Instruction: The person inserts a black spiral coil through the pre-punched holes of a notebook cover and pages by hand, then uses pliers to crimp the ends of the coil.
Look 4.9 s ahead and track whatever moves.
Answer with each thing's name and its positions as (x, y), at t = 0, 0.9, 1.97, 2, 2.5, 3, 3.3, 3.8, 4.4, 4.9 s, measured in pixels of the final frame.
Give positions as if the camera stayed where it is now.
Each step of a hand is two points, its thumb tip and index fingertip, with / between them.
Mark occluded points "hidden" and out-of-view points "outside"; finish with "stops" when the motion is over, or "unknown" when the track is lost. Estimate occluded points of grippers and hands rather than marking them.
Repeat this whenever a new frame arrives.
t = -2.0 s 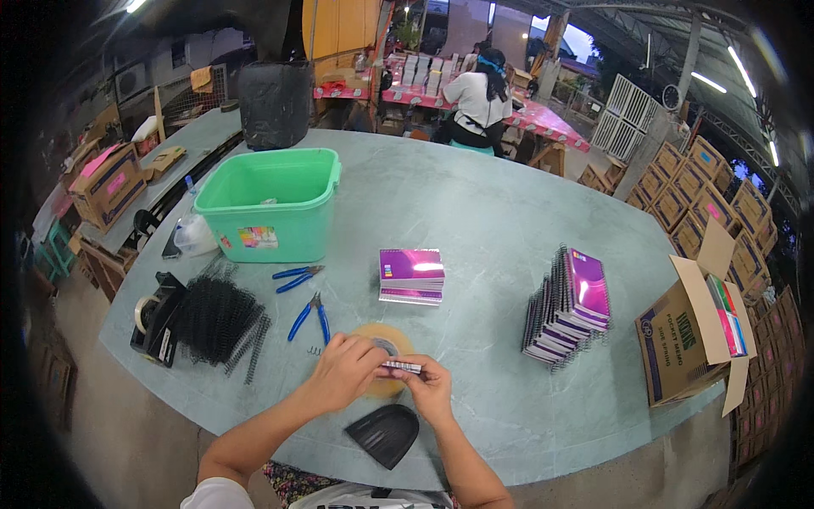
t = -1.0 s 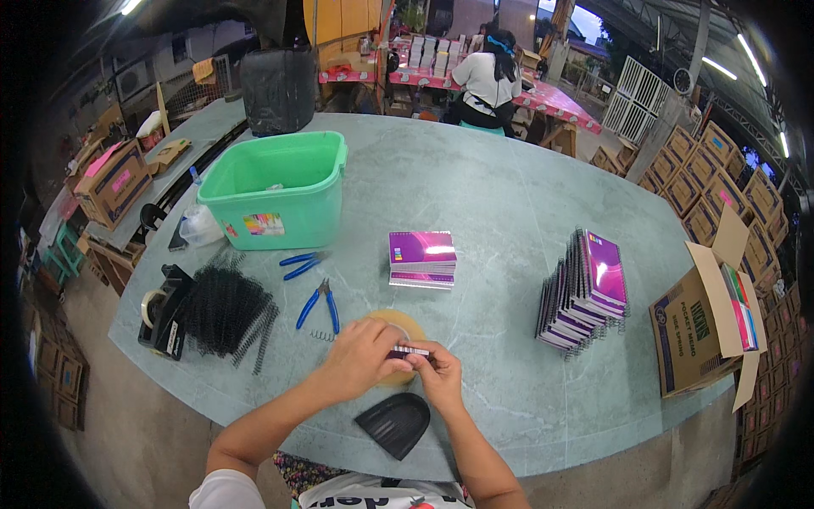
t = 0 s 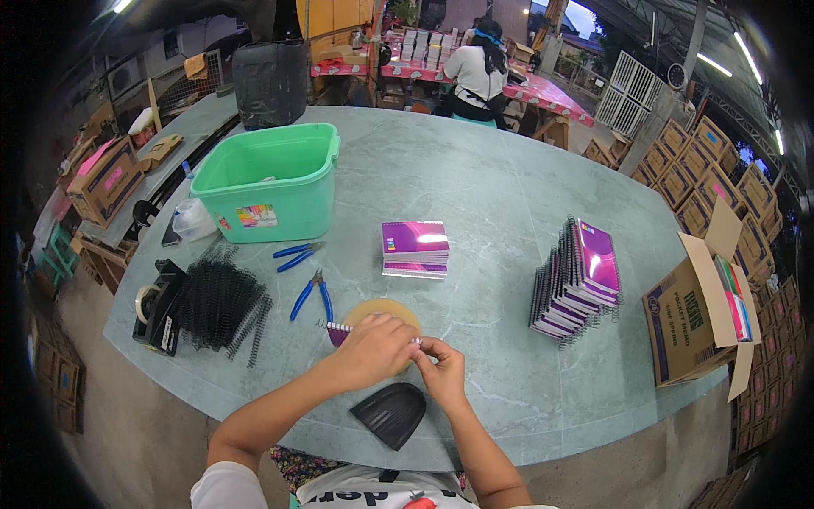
purple notebook: (371, 341) (366, 346) (597, 257) stops
purple notebook: (415, 237) (415, 237) (416, 233) (416, 236) (371, 348) (384, 347) stops
black spiral coil: (366, 332) (358, 340) (579, 253) stops
left hand: (415, 355)/(413, 338) (403, 357)/(402, 343) (316, 353)/(317, 342) (311, 355)/(311, 345) (371, 359)/(365, 349) (274, 320)/(263, 314) (270, 311)/(261, 304) (346, 341)/(342, 333) (348, 340)/(341, 338) (345, 348)/(339, 335)
right hand: (410, 350)/(410, 342) (401, 353)/(403, 341) (411, 259)/(407, 245) (409, 261)/(405, 246) (407, 333)/(420, 305) (370, 348)/(367, 337) (379, 343)/(376, 333) (373, 336)/(366, 324) (370, 341)/(363, 330) (369, 340)/(361, 329)

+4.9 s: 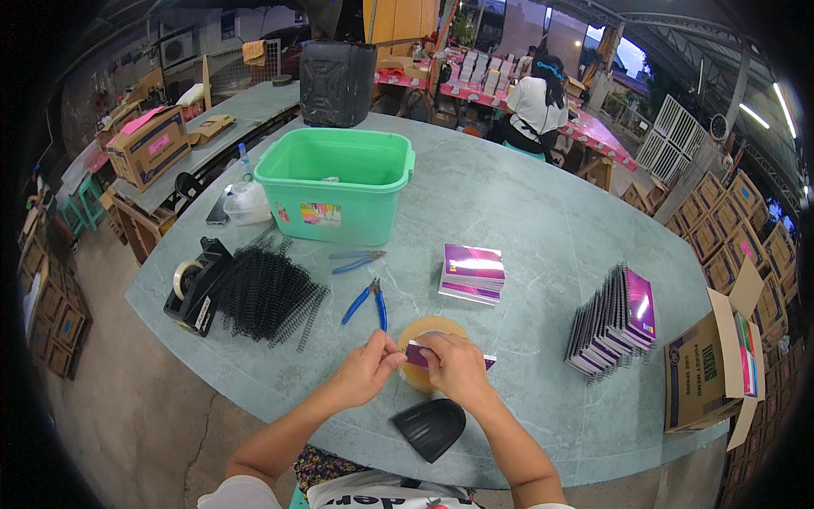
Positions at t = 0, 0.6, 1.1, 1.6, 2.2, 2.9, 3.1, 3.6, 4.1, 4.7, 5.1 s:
purple notebook: (446, 358) (444, 359) (444, 359) (439, 361) (435, 355) (422, 361) (432, 366) (431, 366) (430, 360) (437, 360) (443, 365)
black rubber pad: (431, 428) (431, 428) (431, 428) (424, 438) (402, 381) (412, 418) (407, 415) (407, 415) (415, 415) (404, 405) (410, 353)
black spiral coil: (371, 358) (372, 359) (376, 346) (369, 347) (371, 328) (372, 346) (373, 343) (369, 345) (388, 335) stops
left hand: (403, 359)/(397, 345) (398, 352)/(398, 363) (405, 350)/(397, 340) (428, 428)/(440, 399) (389, 369)/(403, 346) (417, 399)/(423, 381) (415, 370)/(421, 356) (424, 366)/(423, 351) (435, 411)/(439, 381) (406, 388)/(422, 370) (412, 364)/(426, 340)
right hand: (427, 354)/(422, 342) (426, 357)/(420, 346) (414, 350)/(417, 339) (455, 360)/(462, 347) (436, 364)/(438, 343) (427, 365)/(431, 339) (438, 371)/(438, 351) (443, 369)/(443, 352) (444, 366)/(445, 350) (441, 368)/(441, 354) (440, 373)/(435, 359)

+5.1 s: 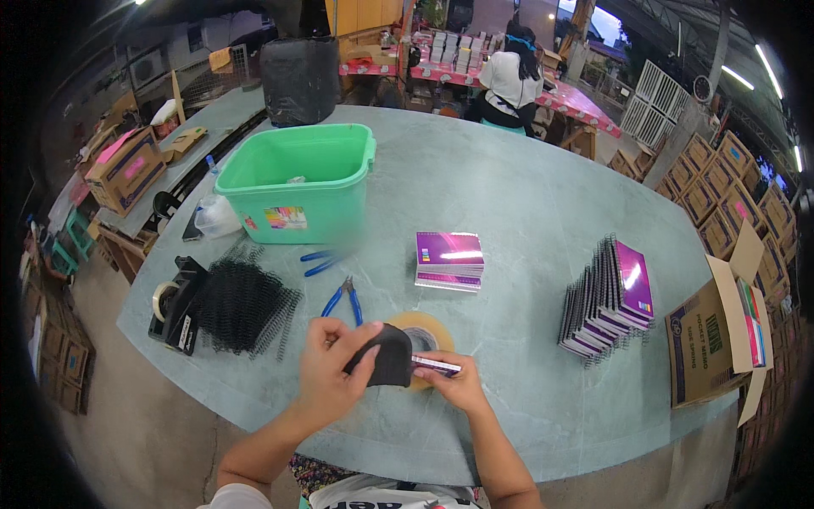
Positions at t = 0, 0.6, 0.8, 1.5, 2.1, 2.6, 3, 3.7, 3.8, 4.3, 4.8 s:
purple notebook: (421, 364) (408, 359) (416, 368) (438, 368) (437, 365) (450, 369) (451, 371) (447, 365) (449, 363) (431, 357) (415, 357)
black rubber pad: (382, 356) (413, 417) (404, 427) stops
black spiral coil: (367, 336) (363, 333) (365, 357) (386, 351) (409, 347) (414, 354) (418, 346) (421, 348) (424, 347) (413, 349) (399, 348)
left hand: (383, 368)/(393, 343) (415, 411)/(406, 398) (409, 388)/(412, 375) (432, 375)/(427, 362) (421, 371)/(424, 351) (436, 370)/(439, 356) (439, 370)/(440, 357) (436, 366)/(440, 351) (439, 366)/(443, 353) (424, 365)/(422, 350) (420, 362)/(416, 346)
right hand: (420, 372)/(414, 357) (419, 368)/(416, 353) (422, 374)/(420, 361) (444, 372)/(445, 360) (438, 368)/(450, 354) (456, 368)/(460, 354) (456, 368)/(460, 356) (461, 363)/(464, 352) (465, 366)/(467, 353) (438, 359)/(439, 346) (429, 358)/(429, 341)

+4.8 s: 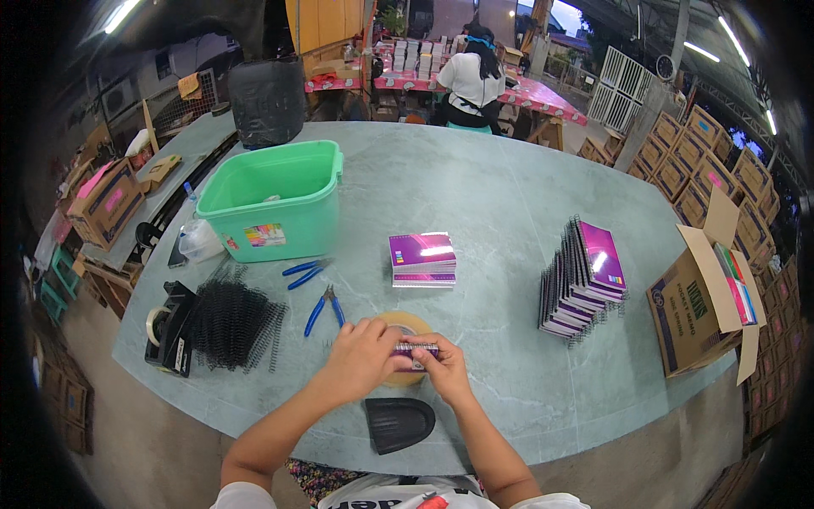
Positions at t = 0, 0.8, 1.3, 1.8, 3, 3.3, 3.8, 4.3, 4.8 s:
purple notebook: (399, 354) (398, 356) (386, 355) (557, 292) (603, 253) stops
purple notebook: (422, 249) (422, 249) (422, 249) (422, 249) (422, 249) (422, 249) (420, 250) (391, 247) (405, 358)
black spiral coil: (383, 346) (383, 345) (380, 346) (550, 275) (585, 250) stops
left hand: (403, 356)/(398, 341) (413, 357)/(415, 341) (431, 365)/(434, 352) (430, 335)/(413, 294) (381, 368)/(386, 360) (370, 372)/(374, 364) (354, 384)/(355, 376) (348, 361)/(339, 341) (394, 372)/(394, 350)
right hand: (412, 352)/(410, 337) (414, 362)/(413, 354) (419, 362)/(415, 357) (592, 296)/(599, 275) (630, 243)/(641, 222) (448, 259)/(437, 239) (418, 269)/(411, 259) (407, 261)/(409, 248) (408, 364)/(402, 346)

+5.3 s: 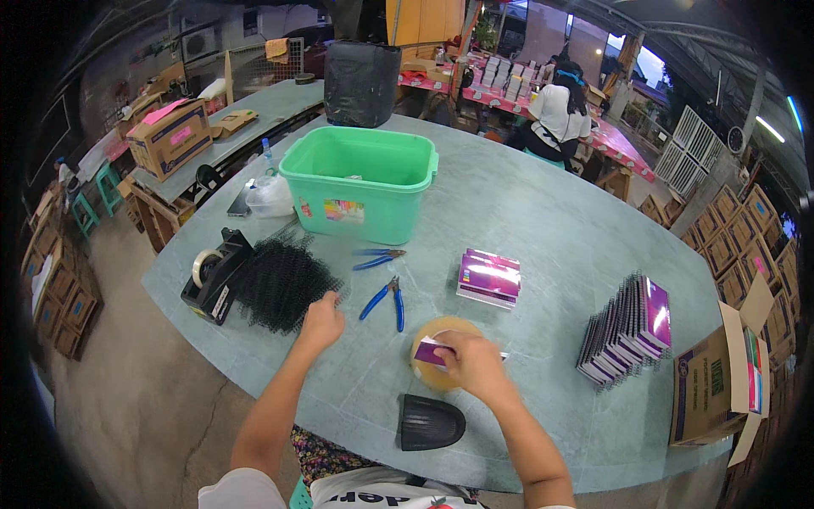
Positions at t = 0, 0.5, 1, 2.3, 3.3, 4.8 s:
black rubber pad: (431, 422) (431, 422) (431, 422) (431, 422) (431, 435) (407, 333)
black spiral coil: (329, 312) (392, 345) (393, 346) (394, 336) (431, 320) hidden
left hand: (341, 307)/(336, 303) (415, 350)/(412, 339) (415, 350)/(413, 338) (411, 343)/(405, 334) (437, 432)/(458, 405) (408, 338)/(412, 318)
right hand: (440, 350)/(441, 339) (424, 348)/(439, 340) (427, 350)/(432, 340) (428, 350)/(429, 331) (470, 359)/(474, 346) (453, 366)/(453, 350)

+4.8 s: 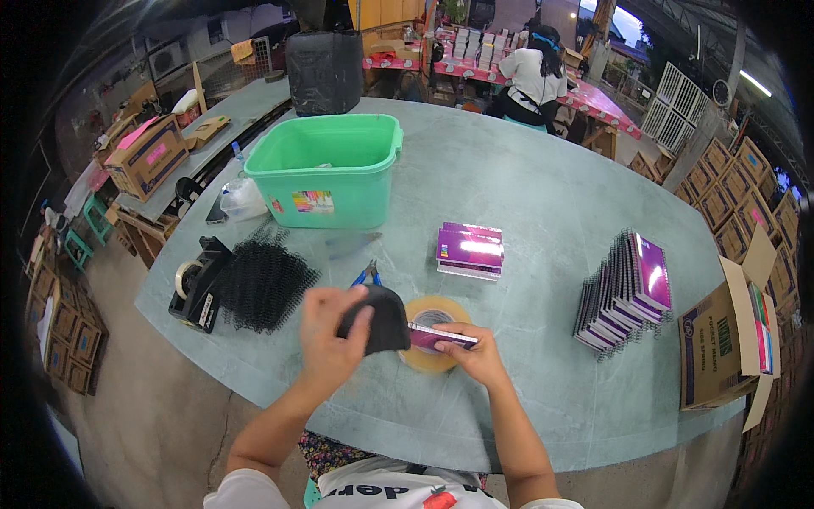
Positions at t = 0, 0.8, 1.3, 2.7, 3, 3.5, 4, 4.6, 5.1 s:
black rubber pad: (376, 319) (396, 389) (396, 389) (396, 389) (401, 398) (384, 351) (382, 341) (398, 335) (408, 336)
black spiral coil: hidden (376, 327) (366, 324) (375, 323) (370, 320) (350, 320) hidden hidden hidden
left hand: (379, 324)/(380, 304) (405, 348)/(403, 328) (409, 344)/(410, 327) (400, 339)/(397, 328) (407, 389)/(411, 367) (386, 354)/(386, 336) (388, 342)/(387, 324) (400, 336)/(404, 314) (402, 328)/(406, 305)

